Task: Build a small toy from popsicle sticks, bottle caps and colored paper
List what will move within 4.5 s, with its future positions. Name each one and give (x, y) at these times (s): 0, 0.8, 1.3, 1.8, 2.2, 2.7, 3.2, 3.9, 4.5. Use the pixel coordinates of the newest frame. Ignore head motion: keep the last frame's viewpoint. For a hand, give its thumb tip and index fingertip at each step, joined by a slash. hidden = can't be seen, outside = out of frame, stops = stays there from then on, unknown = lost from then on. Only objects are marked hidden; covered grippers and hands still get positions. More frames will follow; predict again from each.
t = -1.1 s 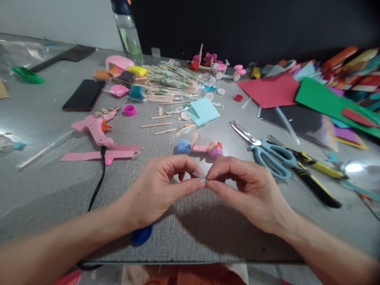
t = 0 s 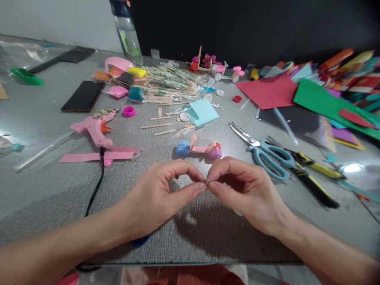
left hand: (206, 187)/(206, 188) (202, 188)/(204, 184) (204, 182)/(206, 177) (206, 181)/(210, 186) (202, 180)/(207, 190) (203, 179)/(206, 186) (205, 183)/(203, 188) (206, 191)/(212, 180) (206, 185)/(211, 187)
right hand: (208, 184)/(210, 187) (204, 182)/(212, 186) (215, 171)/(222, 180) (212, 177)/(220, 184) (211, 175)/(214, 184) (210, 174)/(216, 181) (210, 182)/(213, 189) (211, 186)/(215, 191) (210, 184)/(218, 192)

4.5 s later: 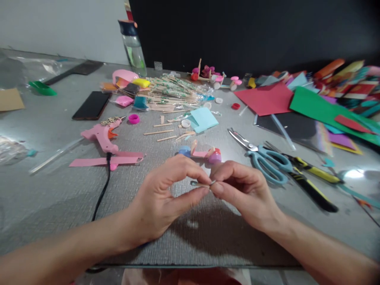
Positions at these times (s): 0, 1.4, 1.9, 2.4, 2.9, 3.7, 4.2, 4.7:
small wooden stick with light blue paper ends: (201, 184) (202, 186) (200, 187) (201, 189) (208, 192) (201, 186) stops
left hand: (206, 188)/(210, 189) (209, 190)/(206, 195) (206, 190)/(207, 195) (210, 193)/(208, 198) (213, 193)/(210, 198) (207, 188)/(206, 194) (207, 187)/(204, 192) (209, 189)/(208, 192)
right hand: (209, 186)/(217, 194) (212, 192)/(213, 195) (212, 196)/(212, 194) (215, 196)/(214, 202) (214, 198)/(215, 202) (213, 195)/(215, 188) (211, 188)/(211, 192) (212, 188)/(214, 195)

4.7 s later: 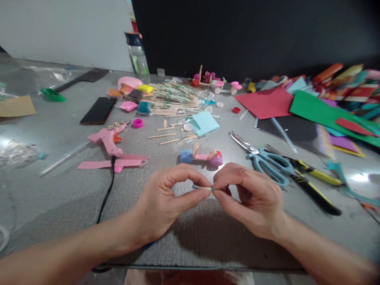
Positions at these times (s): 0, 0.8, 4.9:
small wooden stick with light blue paper ends: (203, 188) (187, 179) (147, 157)
pink hot glue gun: (107, 139) (107, 139) (228, 169)
left hand: (211, 190)/(210, 192) (193, 181)/(194, 187) (151, 158)/(152, 157)
right hand: (214, 189)/(216, 195) (214, 145)/(211, 142) (242, 184)/(207, 184)

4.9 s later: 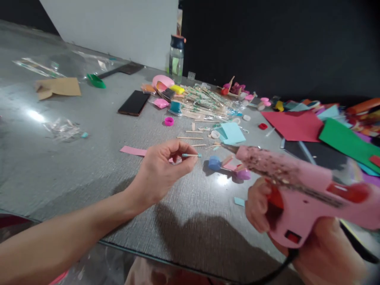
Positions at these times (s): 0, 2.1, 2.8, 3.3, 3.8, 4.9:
small wooden stick with light blue paper ends: (191, 156) hidden hidden outside (251, 195) (259, 189)
pink hot glue gun: (300, 188) (150, 127) stops
blue bottle cap: hidden (124, 256) (124, 256) (181, 273) outside (270, 210)
right hand: (327, 208)/(260, 196) (130, 255)/(132, 239) (216, 279)/(213, 267) unknown

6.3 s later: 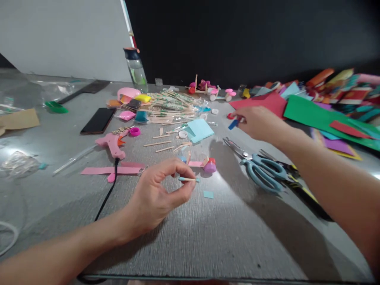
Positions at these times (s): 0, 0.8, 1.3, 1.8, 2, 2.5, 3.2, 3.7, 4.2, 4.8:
small wooden stick with light blue paper ends: (189, 180) (187, 178) (181, 167) (180, 165) (186, 176) (192, 178) (193, 178) (193, 179) (191, 180) (195, 181)
blue bottle cap: (233, 123) (238, 139) (237, 139) (213, 119) stops
left hand: (190, 181)/(192, 183) (189, 179)/(190, 183) (184, 168)/(186, 171) (184, 168)/(185, 170) (189, 177)/(190, 180) (194, 186)/(196, 178) (193, 179)/(193, 180) (194, 179)/(192, 183) (192, 179)/(191, 185) (197, 184)/(195, 182)
right hand: (241, 124)/(232, 122) (258, 80)/(261, 76) (232, 139)/(232, 137) (224, 120)/(222, 120) (202, 181)/(203, 166) (202, 180)/(201, 182) (202, 183)/(200, 177) (205, 182)/(201, 183) (207, 186)/(200, 175) (205, 183)/(202, 183)

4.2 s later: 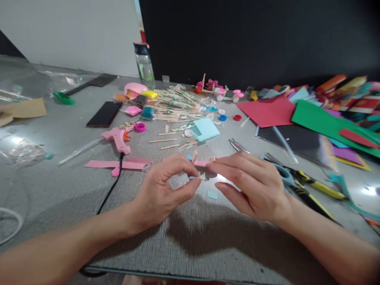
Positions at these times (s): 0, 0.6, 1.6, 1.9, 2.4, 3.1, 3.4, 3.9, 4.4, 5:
small wooden stick with light blue paper ends: (197, 178) (202, 180) (200, 183) (201, 182) (202, 184) (202, 177) (204, 178) (204, 176) (200, 176) (196, 168)
left hand: (199, 178)/(197, 183) (204, 183)/(202, 181) (203, 184)/(201, 187) (202, 183)/(201, 186) (206, 190)/(202, 189) (206, 182)/(205, 175) (204, 180)/(203, 174) (208, 185)/(204, 166) (206, 181)/(206, 178) (199, 171)/(196, 170)
right hand: (215, 186)/(208, 173) (212, 183)/(209, 182) (211, 184)/(209, 186) (214, 189)/(210, 176) (216, 186)/(211, 192) (209, 181)/(211, 190) (211, 184)/(212, 193) (210, 180)/(215, 193) (207, 179)/(214, 196) (207, 181)/(210, 192)

